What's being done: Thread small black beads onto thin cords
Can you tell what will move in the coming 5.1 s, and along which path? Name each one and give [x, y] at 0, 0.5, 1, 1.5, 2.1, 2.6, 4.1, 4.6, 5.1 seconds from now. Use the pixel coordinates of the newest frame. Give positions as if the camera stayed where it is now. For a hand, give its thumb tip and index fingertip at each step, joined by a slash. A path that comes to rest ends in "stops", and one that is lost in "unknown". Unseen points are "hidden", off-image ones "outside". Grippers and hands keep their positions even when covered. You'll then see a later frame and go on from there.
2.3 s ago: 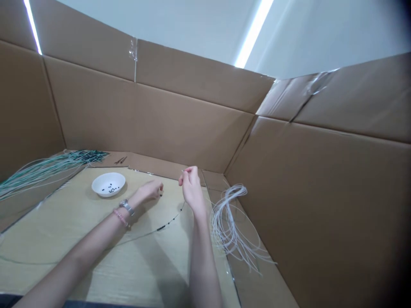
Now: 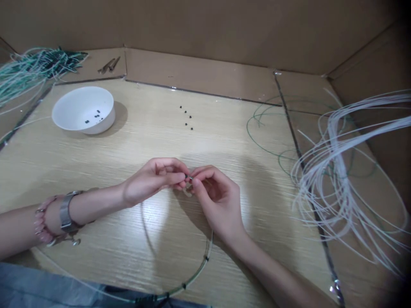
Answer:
thin pale green beaded cord: [149, 299] [149, 298] [148, 293] [149, 289] [148, 288] [147, 286] hidden [149, 286] [149, 296]
small black bead: [187, 178] [186, 177] [186, 179] [187, 183] [188, 180] [189, 184] [189, 190] [190, 196] [190, 190]
left hand: [188, 177]/[190, 175] [187, 176]/[191, 175] [188, 180]/[187, 178] [189, 184]/[186, 180] [188, 181]/[193, 177] [189, 183]/[190, 182] [194, 188]/[189, 192] [193, 193]/[192, 195] [192, 192]/[191, 191]
right hand: [191, 178]/[193, 184] [192, 178]/[193, 183] [191, 184]/[194, 184] [189, 186]/[188, 184] [191, 181]/[190, 183] [189, 186]/[190, 187] unknown

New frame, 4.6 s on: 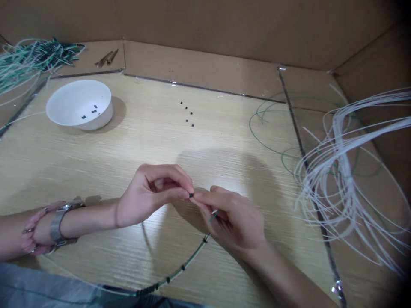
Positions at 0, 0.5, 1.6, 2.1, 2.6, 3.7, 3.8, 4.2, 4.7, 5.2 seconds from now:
thin pale green beaded cord: [148, 290] [147, 301] [147, 304] outside [200, 263] [199, 267] [196, 272] outside outside outside
small black bead: [191, 195] [191, 189] [190, 190] [174, 157] hidden hidden hidden hidden hidden hidden
small black bead: hidden hidden hidden hidden hidden hidden hidden [79, 57] [197, 161] [197, 172]
left hand: [194, 193]/[194, 195] [193, 191]/[192, 190] [192, 192]/[193, 190] [173, 157]/[173, 159] unknown
right hand: [195, 200]/[191, 202] [194, 189]/[193, 190] [195, 192]/[193, 194] [196, 189]/[198, 189] [202, 184]/[201, 181] [201, 182]/[199, 181] [202, 182]/[199, 182] [224, 180]/[210, 182] [215, 178]/[212, 184] [210, 177]/[209, 182]

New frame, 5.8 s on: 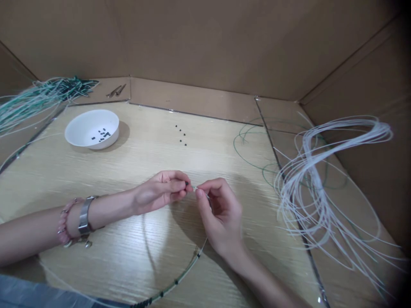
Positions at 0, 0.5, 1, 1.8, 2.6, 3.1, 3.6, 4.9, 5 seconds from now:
left hand: [186, 184]/[188, 181] [185, 186]/[186, 183] [187, 188]/[186, 184] [191, 191]/[190, 187] [187, 193]/[191, 190] stops
right hand: [198, 189]/[197, 193] [195, 189]/[196, 195] [194, 191]/[195, 198] [192, 191]/[194, 198] [192, 193]/[194, 201] [194, 191]/[193, 195] stops

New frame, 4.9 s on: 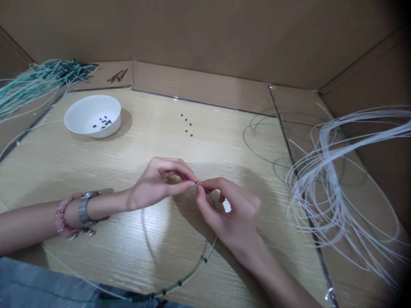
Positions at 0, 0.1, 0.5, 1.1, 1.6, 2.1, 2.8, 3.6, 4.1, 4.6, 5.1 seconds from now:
thin pale green beaded cord: [144, 298] [144, 298] [143, 298] [146, 297] [145, 297] [144, 298] [154, 300] [148, 298] [147, 298] [147, 297] [146, 306]
small black bead: [196, 183] [196, 183] [196, 181] [197, 183] [196, 184] [197, 186] [200, 190] stops
left hand: [195, 184]/[196, 183] [195, 184]/[196, 183] [196, 182]/[196, 180] [198, 182]/[198, 181] [197, 184]/[195, 181] [200, 186]/[197, 182] [200, 190]/[199, 192] [203, 194]/[201, 192] [201, 193]/[202, 191] [199, 194]/[203, 192] [195, 188]/[209, 193]
right hand: [201, 186]/[201, 191] [200, 188]/[199, 191] [201, 186]/[200, 190] [200, 184]/[197, 186] [199, 184]/[196, 187] [200, 184]/[198, 189] [216, 195]/[211, 202] [213, 195]/[205, 198] [212, 195]/[204, 197] [212, 195]/[204, 197] [205, 192]/[204, 193]

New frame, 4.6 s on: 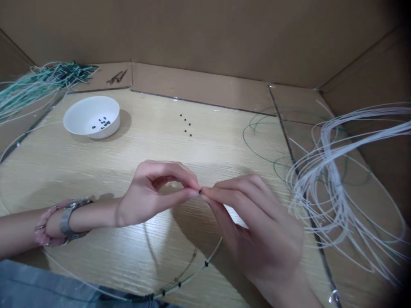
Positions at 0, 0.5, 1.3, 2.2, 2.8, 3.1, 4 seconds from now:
thin pale green beaded cord: [143, 298] [141, 307] [166, 267] [168, 282] outside outside [181, 292]
small black bead: [200, 192] [200, 189] [214, 204] [225, 229] [233, 255] [236, 264] [224, 251]
small black bead: [186, 131] [186, 131] hidden [187, 131] [200, 175] [201, 181] [102, 110]
left hand: [197, 194]/[200, 191] [193, 187]/[207, 192] [193, 136]/[194, 141] [189, 132]/[190, 136] [203, 177]/[203, 173] [204, 182]/[205, 179] [97, 115]/[98, 123]
right hand: [210, 194]/[202, 196] [203, 191]/[202, 193] [205, 174]/[205, 155] [218, 160]/[218, 165] [216, 182]/[214, 185] [216, 187]/[216, 192] [221, 176]/[219, 179]

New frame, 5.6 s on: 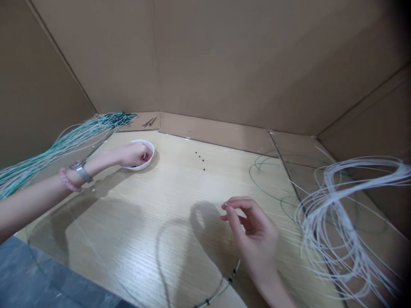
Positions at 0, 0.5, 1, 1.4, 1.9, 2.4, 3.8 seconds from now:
thin pale green beaded cord: [197, 305] outside outside outside outside outside outside
small black bead: hidden [145, 152] [146, 144] [173, 172] [198, 199] [214, 219] [214, 218]
left hand: [143, 160]/[145, 163] [146, 153]/[146, 154] [147, 146]/[148, 144] [173, 178]/[174, 171] [200, 203]/[200, 198] [215, 219]/[219, 217] [212, 219]/[214, 220]
right hand: [228, 207]/[226, 210] [229, 208]/[228, 210] [230, 208]/[228, 210] [230, 209]/[229, 213] [228, 221]/[227, 223] [225, 229]/[226, 230] [221, 227]/[222, 227]

